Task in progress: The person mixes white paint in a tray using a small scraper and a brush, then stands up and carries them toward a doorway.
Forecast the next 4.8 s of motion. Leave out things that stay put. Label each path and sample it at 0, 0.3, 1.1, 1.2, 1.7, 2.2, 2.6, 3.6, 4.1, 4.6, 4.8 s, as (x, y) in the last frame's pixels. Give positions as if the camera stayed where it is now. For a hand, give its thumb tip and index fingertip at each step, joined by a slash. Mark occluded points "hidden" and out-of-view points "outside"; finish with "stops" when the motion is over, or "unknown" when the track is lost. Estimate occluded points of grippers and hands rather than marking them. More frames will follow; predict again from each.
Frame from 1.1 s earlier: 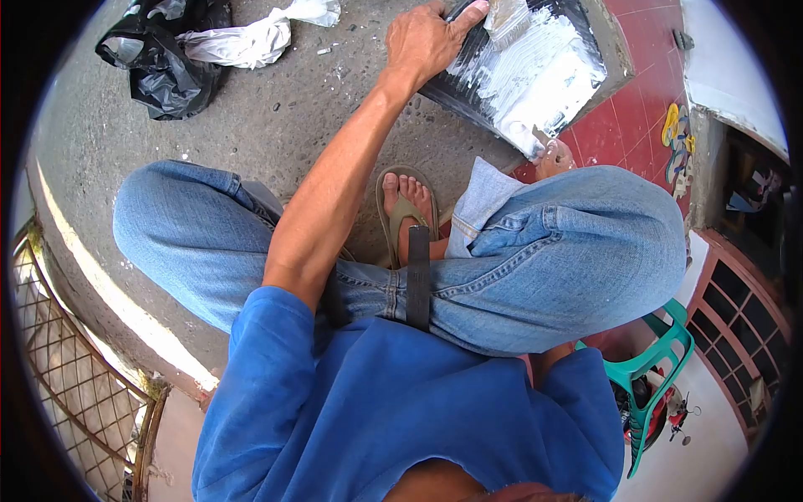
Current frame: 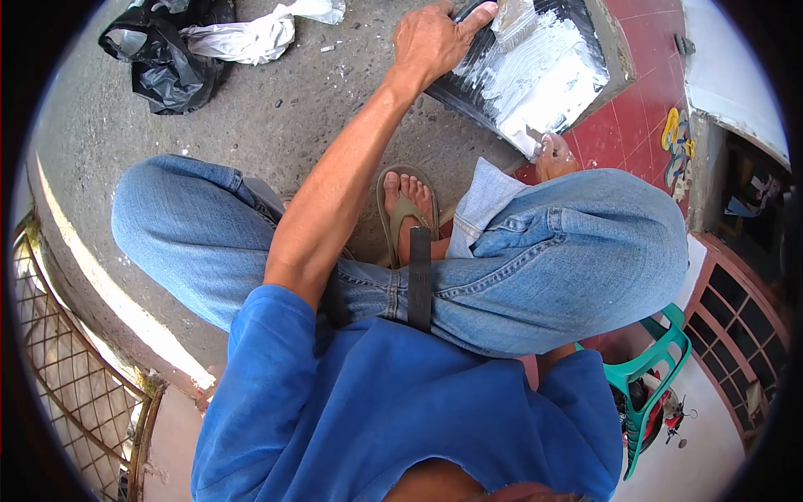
black paint tray with white paint: (523, 65) (524, 69) (517, 65) (513, 61) (496, 56) (487, 51) (480, 57) (475, 64) stops
wide wooden-handled paintbrush: (507, 9) (509, 10) (497, 3) (495, 4) outside (430, 14) (418, 24) (406, 40) stops
small paint scraper: (536, 138) (547, 128) (556, 113) (542, 131) (575, 115) (569, 80) (568, 75) (553, 69) (559, 66) outside outside
left hand: (495, 18)/(452, 39) (497, 19)/(452, 40) (483, 10)/(440, 37) (478, 6)/(438, 35) (437, 5)/(408, 34) (417, 20)/(391, 47) (404, 30)/(379, 58) (389, 39)/(377, 68) (394, 42)/(388, 60) (409, 33)/(411, 48) (416, 36)/(415, 47)
right hand: (552, 136)/(552, 133) (556, 129)/(557, 127) (554, 120)/(556, 114) (548, 136)/(549, 128) (573, 129)/(573, 125) (564, 92)/(566, 86) (557, 83)/(557, 77) (543, 77)/(545, 72) (556, 81)/(553, 76) (605, 42)/(586, 34) (603, 104)/(584, 88)

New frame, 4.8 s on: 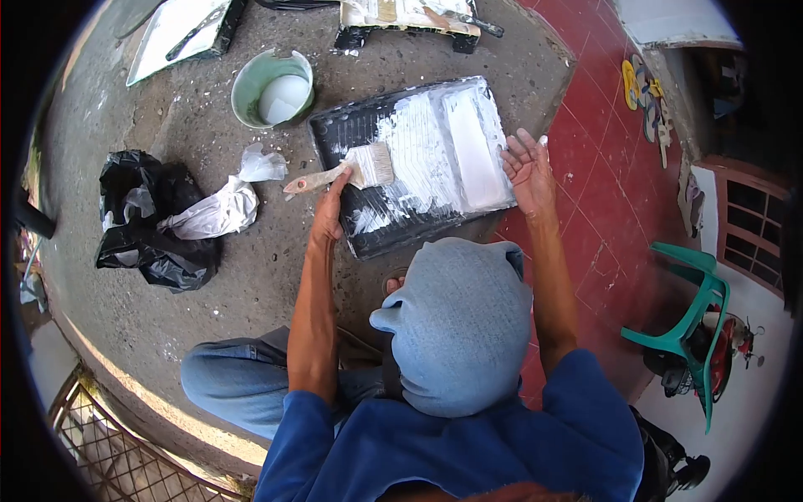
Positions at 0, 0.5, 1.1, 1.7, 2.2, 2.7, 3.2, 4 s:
black paint tray with white paint: (414, 163) (416, 164) (416, 150) (378, 145) (370, 154) (519, 121) (615, 121) (631, 81)
wide wooden-handled paintbrush: (346, 172) (348, 168) (353, 159) (328, 168) (317, 178) (388, 106) (551, 60) (605, 47)
left hand: (349, 170)/(356, 172) (353, 171)/(357, 168) (359, 162)/(364, 163) (335, 172)/(339, 167) (334, 180)/(329, 174) (403, 110)/(404, 112) (564, 69)/(558, 80) (610, 50)/(606, 54)
right hand: (542, 143)/(519, 133) (487, 231)/(512, 220) (469, 231)/(495, 218) (421, 261)/(426, 252) (468, 293)/(466, 291) (438, 355)/(436, 338) (494, 411)/(490, 411) (554, 262)/(548, 266)

